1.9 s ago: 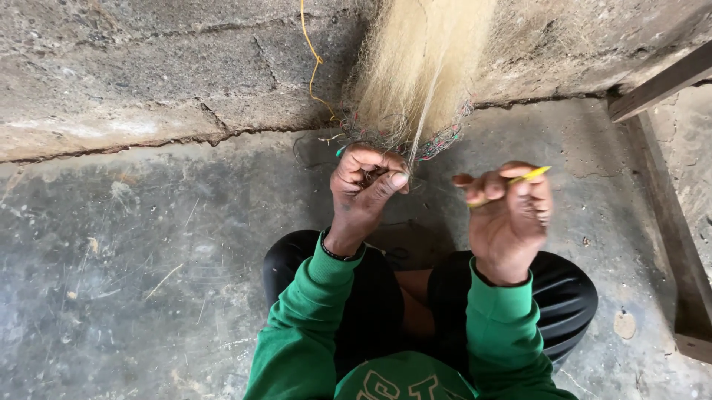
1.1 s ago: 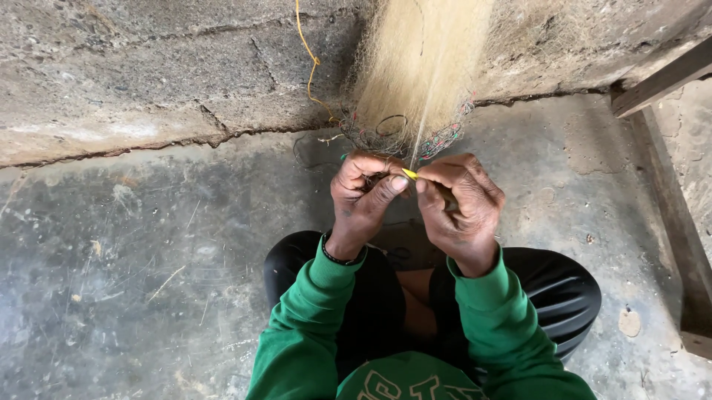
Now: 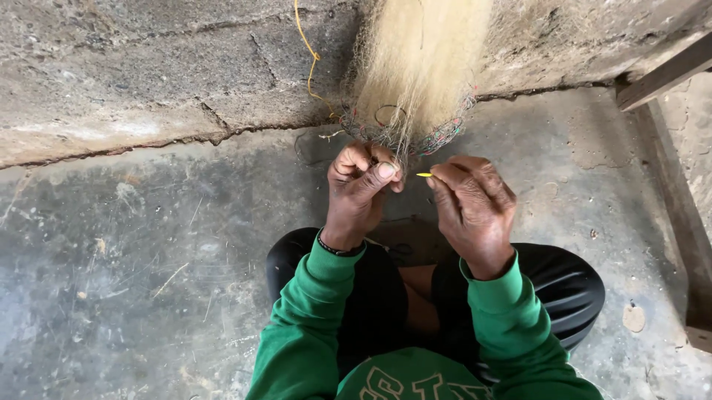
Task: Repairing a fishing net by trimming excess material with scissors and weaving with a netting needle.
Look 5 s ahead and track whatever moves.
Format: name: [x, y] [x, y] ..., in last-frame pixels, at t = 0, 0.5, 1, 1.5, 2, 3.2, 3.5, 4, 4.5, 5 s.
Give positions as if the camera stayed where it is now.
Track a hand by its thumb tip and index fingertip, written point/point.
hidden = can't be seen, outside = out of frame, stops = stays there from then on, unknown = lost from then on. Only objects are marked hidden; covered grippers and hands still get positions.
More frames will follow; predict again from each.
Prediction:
yellow netting needle: [427, 176] [419, 179] [410, 180] [432, 176] [457, 255] [397, 177] [437, 168] [416, 167] [417, 231] [398, 315]
left hand: [390, 170]/[366, 173] [393, 171]/[371, 178] [394, 170]/[368, 177] [397, 170]/[370, 181] [394, 171]/[366, 177] [397, 173]/[373, 191] [388, 165]/[361, 174] [388, 164]/[362, 173] [394, 167]/[368, 175] [378, 177]/[361, 169]
right hand: [432, 174]/[434, 173] [420, 176]/[424, 165] [412, 181]/[420, 171] [438, 179]/[427, 171] [453, 259]/[444, 249] [397, 177]/[393, 175] [440, 169]/[437, 166] [421, 164]/[422, 164] [404, 237]/[406, 234] [390, 302]/[388, 304]

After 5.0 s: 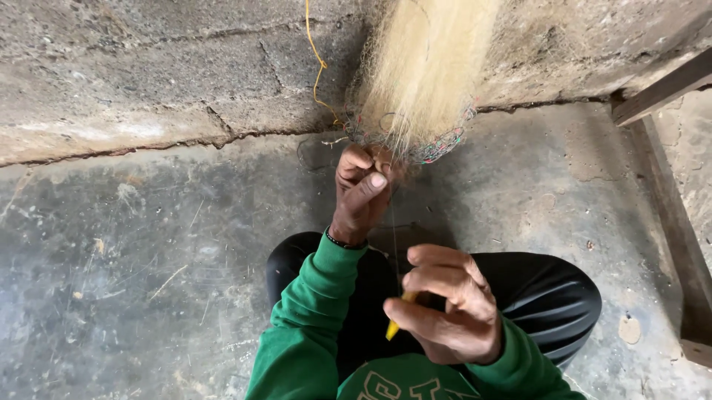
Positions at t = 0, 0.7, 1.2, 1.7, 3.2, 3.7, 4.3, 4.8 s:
yellow netting needle: [400, 313] [410, 233] [383, 259] [405, 186] [419, 192] [417, 191] [455, 181] [409, 154]
left hand: [382, 180]/[366, 172] [366, 187]/[382, 175] [363, 194]/[382, 186] [372, 195]/[386, 195] [376, 174]/[369, 179] [357, 171]/[349, 165] [349, 189]/[347, 184] [359, 194]/[357, 188]
right hand: [393, 301]/[391, 302] [418, 231]/[418, 236] [392, 259]/[391, 262] [411, 184]/[412, 189] [417, 197]/[417, 196] [414, 195]/[415, 196] [451, 185]/[447, 179] [419, 161]/[421, 158]

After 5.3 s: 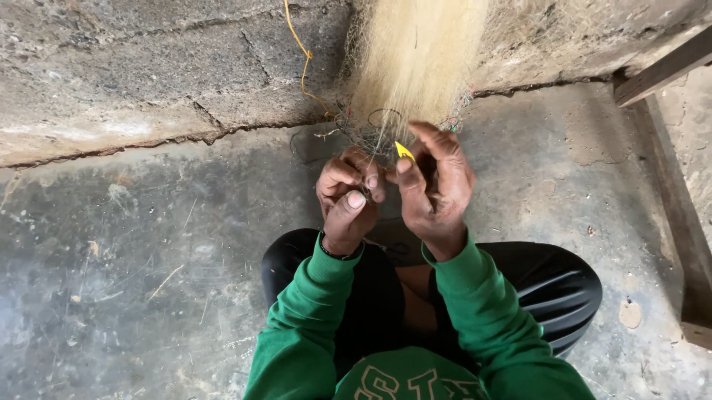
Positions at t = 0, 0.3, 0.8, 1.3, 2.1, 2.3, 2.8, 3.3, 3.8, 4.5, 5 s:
yellow netting needle: [405, 153] [404, 153] [406, 145] [388, 193] [389, 177] [382, 165] [383, 165] [388, 161] [375, 190] [333, 272] [342, 276]
cream nylon fishing net: [413, 76] [411, 78] [412, 78] [405, 84] [402, 88] [401, 87] [401, 88] [405, 86] [406, 83] [411, 86] [412, 84]
left hand: [357, 195]/[354, 190] [354, 195]/[351, 187] [358, 192]/[359, 191] [353, 184]/[352, 189] [353, 176]/[352, 176] [362, 179]/[354, 173] [353, 177]/[357, 179] [373, 181]/[364, 178] [372, 172]/[370, 176] [352, 176]/[357, 169] [348, 167]/[353, 169]
right hand: [411, 157]/[416, 124] [411, 163]/[402, 139] [411, 152]/[408, 136] [375, 188]/[401, 189] [399, 183]/[400, 178] [389, 163]/[392, 170] [389, 164]/[396, 170] [400, 157]/[399, 164] [377, 172]/[374, 173] [347, 264]/[332, 258] [353, 257]/[339, 257]

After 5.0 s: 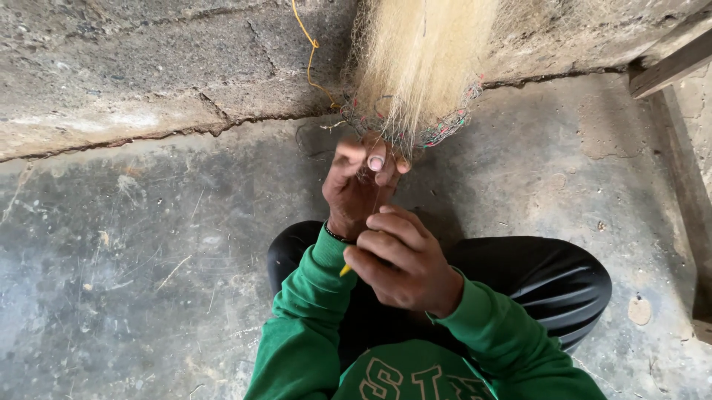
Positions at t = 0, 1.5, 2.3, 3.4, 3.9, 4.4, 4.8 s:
yellow netting needle: [346, 269] [390, 150] [380, 155] [608, 248] [592, 39] [640, 304] [499, 346]
left hand: [353, 159]/[358, 161] [351, 155]/[364, 158] [368, 144]/[379, 148] [340, 151]/[363, 149] [336, 155]/[364, 153] [341, 154]/[364, 152] [361, 168]/[370, 159]
right hand: [357, 250]/[343, 250] [402, 143]/[407, 152] [379, 151]/[375, 132] [655, 242]/[645, 238] outside outside/[707, 292] [508, 347]/[490, 341]

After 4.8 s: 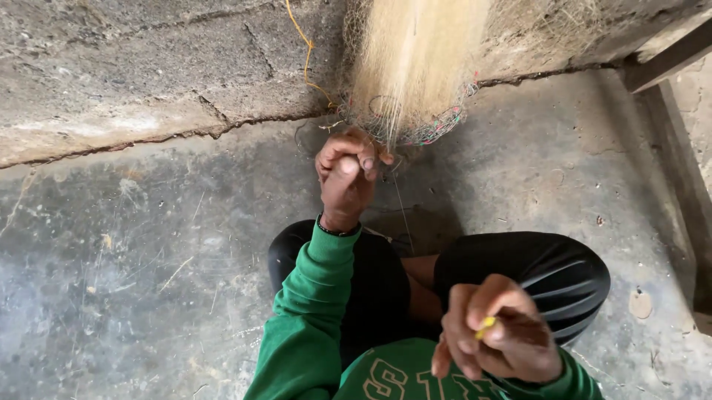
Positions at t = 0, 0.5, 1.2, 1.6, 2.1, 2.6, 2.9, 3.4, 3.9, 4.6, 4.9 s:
yellow netting needle: [485, 328] [428, 183] [430, 166] [433, 161] [416, 181] [411, 166] [416, 159] [420, 167] [415, 168] [483, 175] [436, 220]
left hand: [353, 162]/[361, 152] [391, 169]/[384, 149] [372, 160]/[365, 153] [379, 167]/[372, 160] [387, 173]/[380, 171] [391, 174]/[386, 176] [383, 170]/[383, 171] [388, 173]/[384, 173] [391, 185]/[388, 182] [398, 190]/[389, 176] [415, 190]/[401, 178]
right hand: [494, 329]/[477, 323] [431, 176]/[422, 174] [431, 169]/[429, 168] [432, 161]/[431, 159] [419, 181]/[409, 156] [417, 171]/[403, 158] [420, 161]/[412, 150] [428, 174]/[425, 164] [419, 172]/[415, 172] [489, 189]/[492, 178] [435, 235]/[430, 226]

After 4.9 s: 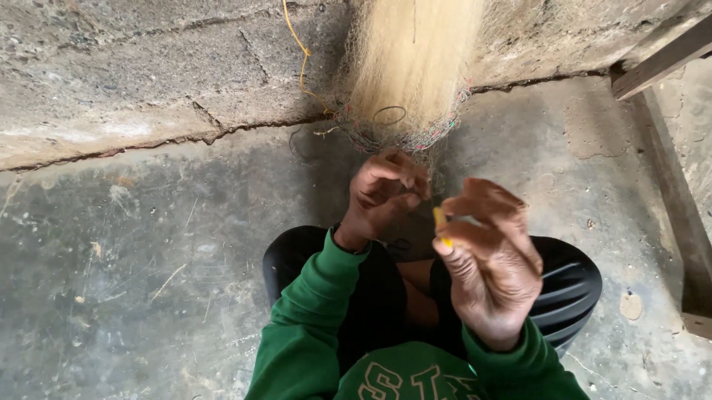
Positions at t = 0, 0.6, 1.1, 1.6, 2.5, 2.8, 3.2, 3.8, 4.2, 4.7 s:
yellow netting needle: [442, 227] [454, 318] [356, 373] [391, 161] [511, 164] [445, 211] [455, 102] [455, 178] [399, 185] [392, 171]
left hand: [417, 196]/[403, 184] [407, 179]/[390, 167] [359, 185]/[363, 153] [351, 184]/[368, 151] [359, 160]/[360, 155] [357, 166]/[359, 162] [360, 171]/[362, 165] [384, 181]/[369, 170] [357, 177]/[360, 158] [364, 188]/[371, 172]
right hand: [442, 242]/[436, 232] [450, 311]/[439, 305] [377, 362]/[360, 355] [409, 166]/[382, 150] [499, 173]/[497, 167] [428, 219]/[429, 220] [427, 127]/[403, 104] [422, 210]/[392, 172] [400, 190]/[387, 179] [397, 165]/[412, 177]

